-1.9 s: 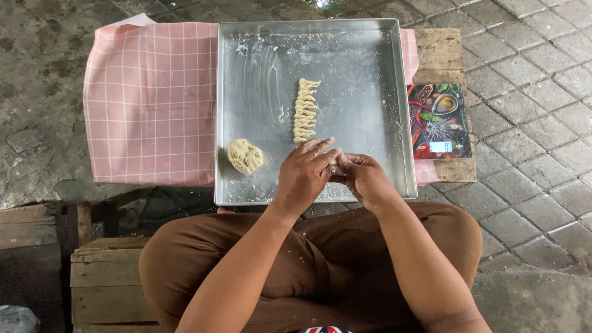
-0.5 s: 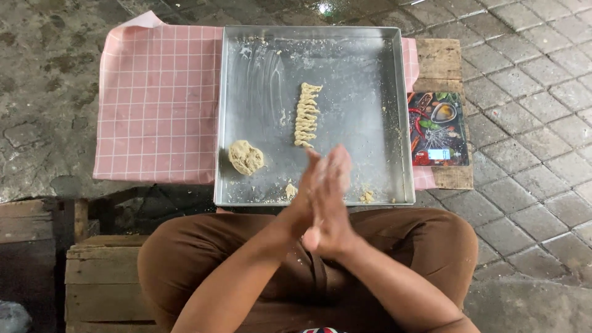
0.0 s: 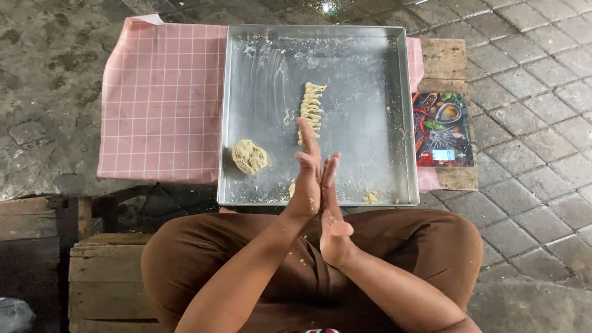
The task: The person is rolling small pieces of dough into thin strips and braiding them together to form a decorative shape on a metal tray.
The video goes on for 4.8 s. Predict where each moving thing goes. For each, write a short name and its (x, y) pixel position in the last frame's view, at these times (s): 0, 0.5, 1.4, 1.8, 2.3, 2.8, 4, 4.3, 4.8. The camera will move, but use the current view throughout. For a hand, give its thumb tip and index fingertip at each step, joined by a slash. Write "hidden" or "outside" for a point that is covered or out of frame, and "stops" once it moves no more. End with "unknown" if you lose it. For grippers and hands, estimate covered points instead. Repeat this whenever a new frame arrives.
small dough strip: hidden hidden hidden hidden hidden hidden (319, 165) (342, 157) (353, 162)
left hand: (307, 151)/(306, 117) (314, 151)/(303, 117) (324, 156)/(298, 128) (347, 194)/(306, 143) (317, 161)/(313, 133) (308, 155)/(315, 137) (287, 128)/(330, 118) (344, 162)/(339, 145) (335, 167)/(343, 147)
right hand: (352, 227)/(338, 155) (361, 233)/(340, 161) (354, 221)/(336, 154) (359, 211)/(335, 150) (371, 196)/(347, 147) (373, 180)/(342, 142) (331, 170)/(330, 164) (351, 159)/(354, 154) (349, 167)/(352, 158)

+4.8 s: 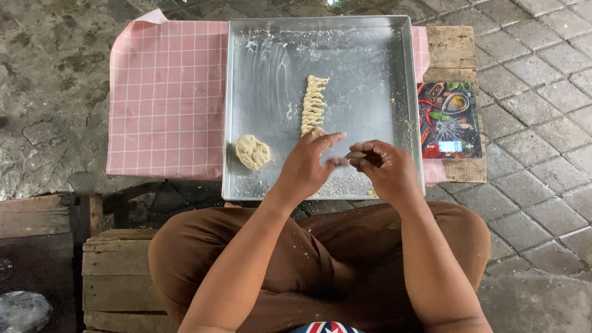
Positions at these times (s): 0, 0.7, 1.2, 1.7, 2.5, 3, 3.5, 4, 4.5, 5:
small dough strip: (355, 155) (352, 148) (346, 151) (348, 153) (350, 154) (339, 158) (343, 155) (346, 153) (343, 152) (343, 149)
left hand: (337, 161)/(345, 141) (333, 155)/(336, 150) (338, 164)/(338, 142) (342, 166)/(350, 147) (337, 160)/(341, 154) (335, 157)/(343, 153) (331, 158)/(337, 155) (335, 158)/(338, 153) (335, 157)/(339, 149) (332, 152)/(331, 148)
right hand: (352, 161)/(355, 151) (367, 146)/(364, 141) (361, 148)/(357, 150) (354, 160)/(354, 154) (363, 151)/(362, 149) (343, 167)/(344, 144) (353, 155)/(352, 149) (349, 156)/(353, 152) (353, 152)/(357, 149) (356, 151)/(357, 145)

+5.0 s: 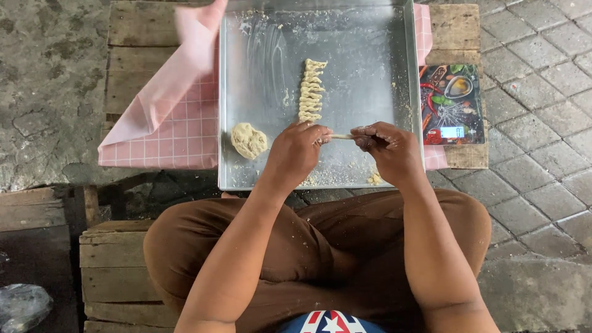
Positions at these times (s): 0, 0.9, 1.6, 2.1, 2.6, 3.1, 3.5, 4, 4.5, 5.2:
small dough strip: (341, 136) (341, 131) (342, 127) (340, 130) (332, 149) (336, 147) (336, 148) (336, 139) stops
left hand: (330, 139)/(329, 135) (319, 132)/(320, 131) (303, 126)/(315, 127) (302, 126)/(316, 126) (329, 146)/(337, 118) (337, 134)/(341, 149) (336, 137)/(336, 141) (334, 141)/(332, 123) (333, 136)/(329, 121) (337, 137)/(333, 127)
right hand: (356, 138)/(356, 132) (370, 130)/(368, 127) (377, 128)/(374, 122) (377, 131)/(371, 126) (334, 153)/(336, 147) (343, 150)/(344, 147) (347, 147)/(349, 143) (347, 141)/(352, 128) (354, 134)/(352, 139) (354, 133)/(347, 134)

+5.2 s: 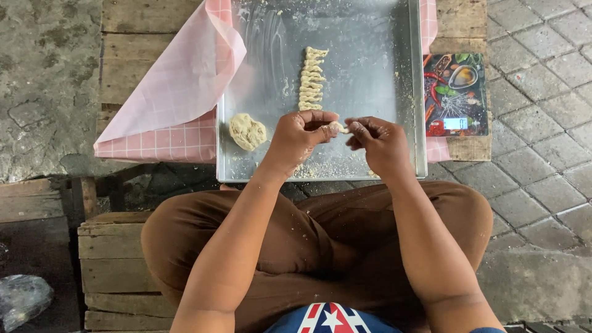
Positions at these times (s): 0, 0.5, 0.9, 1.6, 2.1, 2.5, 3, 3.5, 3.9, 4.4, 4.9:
small dough strip: (339, 128) (337, 125) (335, 131) (337, 126) (338, 130) (336, 127) (316, 121) (309, 118) stops
left hand: (338, 128)/(334, 117) (332, 124)/(330, 114) (325, 131)/(330, 128) (328, 116)/(333, 120) (329, 131)/(330, 124) (326, 126)/(329, 119) (307, 123)/(313, 109) (298, 126)/(304, 117) (297, 124)/(301, 118) (298, 124)/(300, 115) (294, 126)/(294, 117)
right hand: (356, 124)/(349, 125) (345, 132)/(349, 127) (349, 126)/(349, 130) (345, 134)/(347, 128) (350, 127)/(350, 127) (350, 125)/(347, 124) (329, 124)/(328, 119) (324, 125)/(319, 122) (324, 123)/(318, 121) (323, 121)/(322, 117) (327, 115)/(322, 111)

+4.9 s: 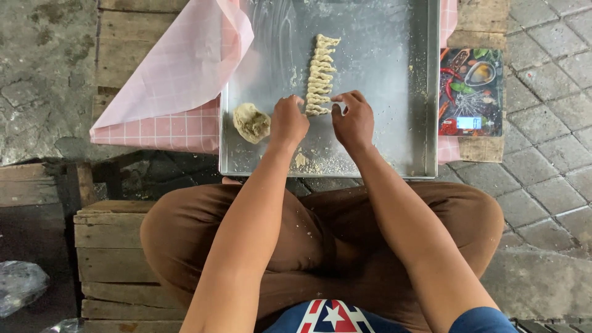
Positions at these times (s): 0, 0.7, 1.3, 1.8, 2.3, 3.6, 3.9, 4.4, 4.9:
small dough lump: (301, 160) (323, 141) (345, 122) (337, 118) (356, 122) (353, 125) (384, 119) (432, 109) (474, 101)
left hand: (301, 118)/(301, 108) (321, 145)/(317, 147) (345, 128)/(342, 132) (351, 119)/(342, 112) (350, 125)/(362, 113) (353, 125)/(362, 104) (357, 125)/(360, 105) (356, 133)/(352, 101) (354, 130)/(348, 100)
right hand: (337, 107)/(332, 103) (334, 144)/(334, 131) (351, 124)/(358, 118) (348, 126)/(344, 124) (362, 117)/(338, 126) (358, 118)/(357, 115) (353, 123)/(351, 119) (480, 90)/(474, 87) (525, 88)/(520, 82)

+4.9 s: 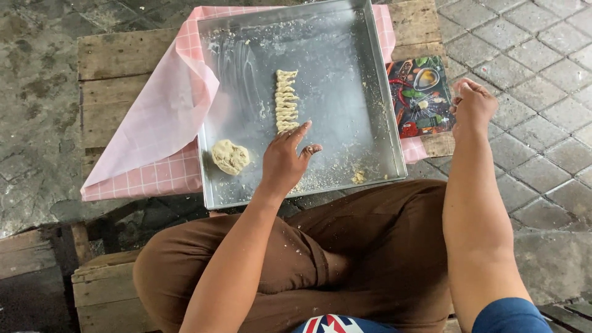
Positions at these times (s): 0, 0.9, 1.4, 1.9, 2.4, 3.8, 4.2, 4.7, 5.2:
small dough lump: (424, 105) (424, 105) (423, 105) (414, 88) hidden hidden (319, 145) stops
left hand: (319, 148)/(309, 122) (317, 146)/(307, 122) (318, 147)/(307, 124) (315, 145)/(307, 124) (318, 151)/(316, 128) (301, 144)/(310, 139) (303, 146)/(318, 136) (307, 145)/(314, 138) (314, 147)/(321, 135)
right hand: (463, 86)/(457, 82) (453, 83)/(450, 84) (425, 112)/(427, 104) (410, 91)/(415, 86) (332, 130)/(327, 140) (320, 137)/(306, 143) (314, 142)/(307, 147) (319, 137)/(306, 149) (320, 136)/(317, 147)

